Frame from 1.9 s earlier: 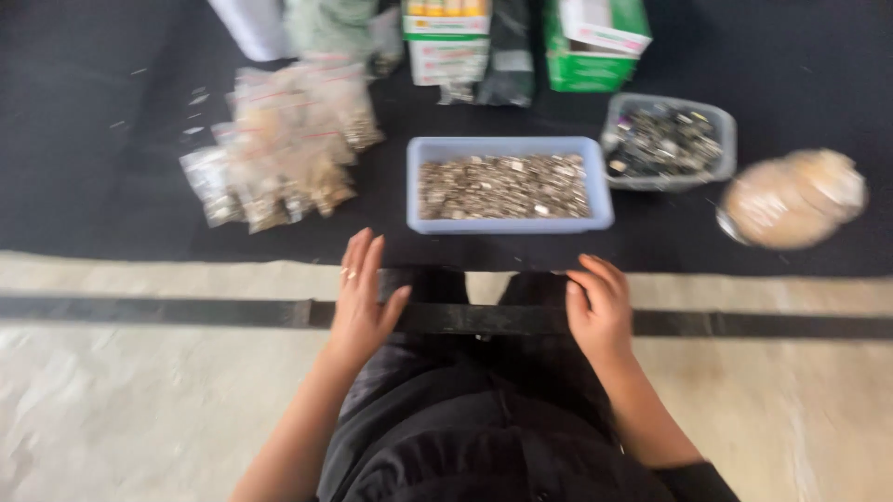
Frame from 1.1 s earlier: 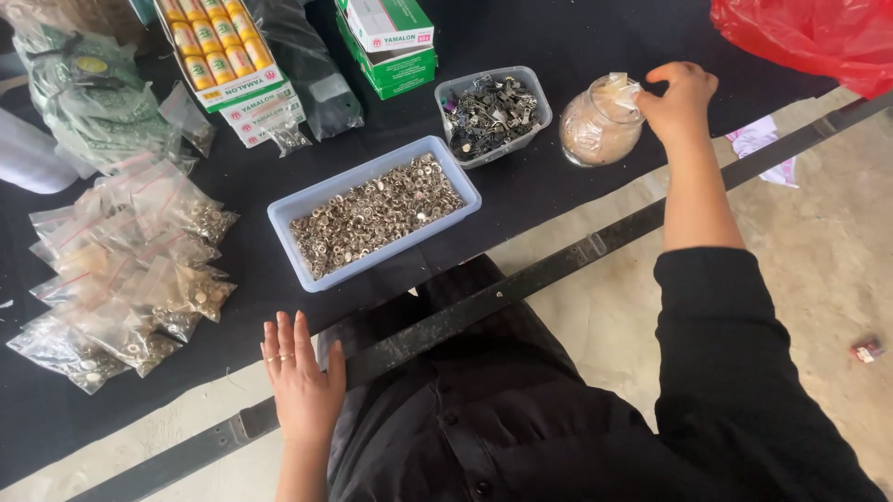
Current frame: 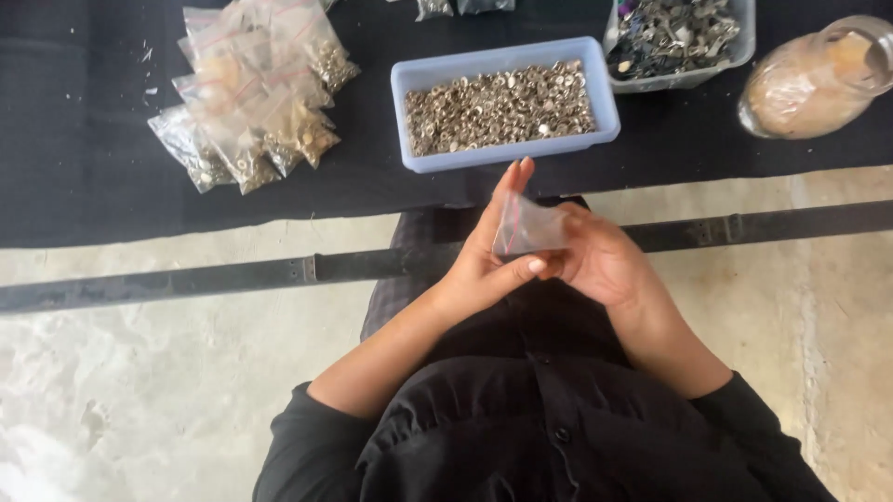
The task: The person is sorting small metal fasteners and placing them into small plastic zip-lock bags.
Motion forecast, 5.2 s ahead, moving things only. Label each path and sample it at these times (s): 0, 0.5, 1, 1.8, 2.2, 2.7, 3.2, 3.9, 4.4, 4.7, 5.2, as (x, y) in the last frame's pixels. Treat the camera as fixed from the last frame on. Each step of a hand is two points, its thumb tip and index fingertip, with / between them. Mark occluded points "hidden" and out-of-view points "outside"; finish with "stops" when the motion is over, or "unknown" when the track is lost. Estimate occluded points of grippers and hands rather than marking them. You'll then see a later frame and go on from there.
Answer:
small clear zip-lock bag: (527, 229) (510, 265) (491, 279) (500, 305) (489, 296) (468, 266) (430, 68) (471, 80) (472, 82) (470, 82) (478, 84)
pinch of silver metal fasteners: hidden hidden hidden hidden hidden hidden hidden hidden (538, 79) (541, 77) (515, 54)
left hand: (552, 263)/(514, 164) (492, 243)/(525, 209) (501, 274)/(512, 255) (529, 331)/(538, 269) (514, 336)/(531, 287) (471, 287)/(486, 248) (444, 89)/(430, 39) (492, 99)/(473, 54) (489, 101)/(470, 64) (492, 101)/(473, 63) (489, 99)/(480, 62)
right hand: (570, 219)/(554, 220) (538, 260)/(505, 275) (540, 262)/(534, 238) (517, 333)/(501, 295) (517, 328)/(498, 311) (529, 99)/(517, 86) (510, 127)/(511, 118) (531, 104)/(521, 87) (544, 66)/(537, 58) (541, 75)/(540, 61) (510, 56)/(504, 50)

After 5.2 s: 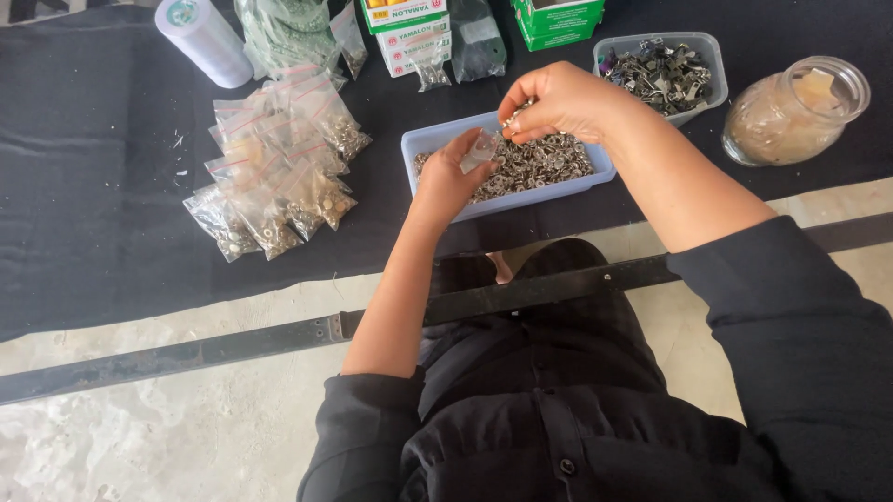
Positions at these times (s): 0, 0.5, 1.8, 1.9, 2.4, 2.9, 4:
pinch of silver metal fasteners: (513, 123) (501, 122) (489, 131) (489, 132) hidden hidden hidden
right hand: (509, 125)/(504, 120) (497, 132)/(488, 126) (497, 132)/(482, 129) (495, 131)/(481, 130) (496, 129)/(478, 128) (485, 120)/(461, 114) (526, 182)/(518, 165)

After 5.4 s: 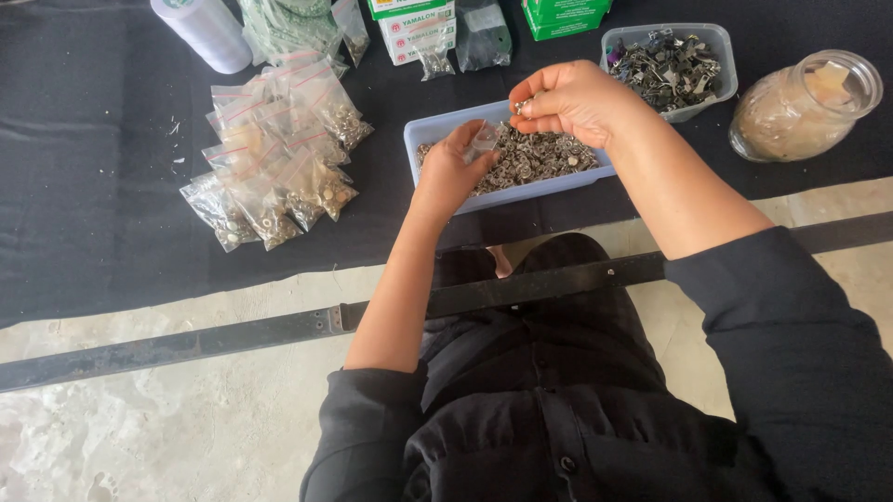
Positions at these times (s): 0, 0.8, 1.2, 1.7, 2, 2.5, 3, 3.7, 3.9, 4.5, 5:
pinch of silver metal fasteners: (523, 107) (506, 111) (503, 108) (501, 109) (492, 120) hidden hidden hidden hidden hidden hidden
pinch of silver metal fasteners: hidden hidden hidden hidden hidden hidden hidden (519, 110) (506, 106) (493, 116) hidden
right hand: (520, 109)/(514, 101) (506, 121)/(490, 119) (501, 127)/(486, 119) (499, 124)/(487, 118) (498, 124)/(485, 118) (500, 119)/(477, 119) (518, 181)/(511, 163) (520, 111)/(517, 100) (507, 107)/(504, 95) (500, 119)/(489, 108) (500, 118)/(485, 118)

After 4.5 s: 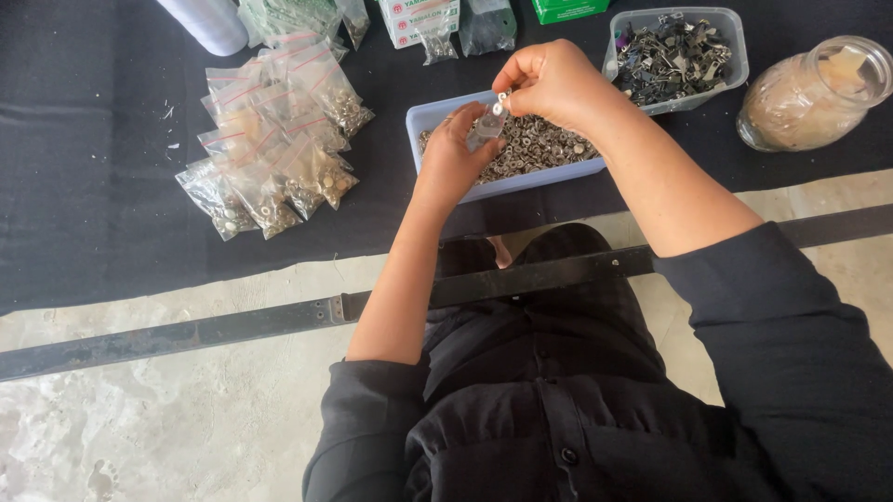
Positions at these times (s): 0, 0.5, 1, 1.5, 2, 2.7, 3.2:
small clear zip-lock bag: (486, 128) (486, 125) (469, 121) (515, 199) (525, 220) (531, 263) (349, 115)
left hand: (499, 141)/(485, 108) (499, 141)/(486, 108) (463, 109)/(469, 91) (488, 170)/(504, 136) (540, 248)/(550, 230) (534, 267)/(541, 262) (342, 121)/(336, 139)
right hand: (507, 107)/(496, 95) (507, 106)/(492, 105) (549, 111)/(536, 108) (524, 168)/(529, 159) (547, 197)/(541, 166) (542, 241)/(541, 235) (636, 257)/(625, 242)

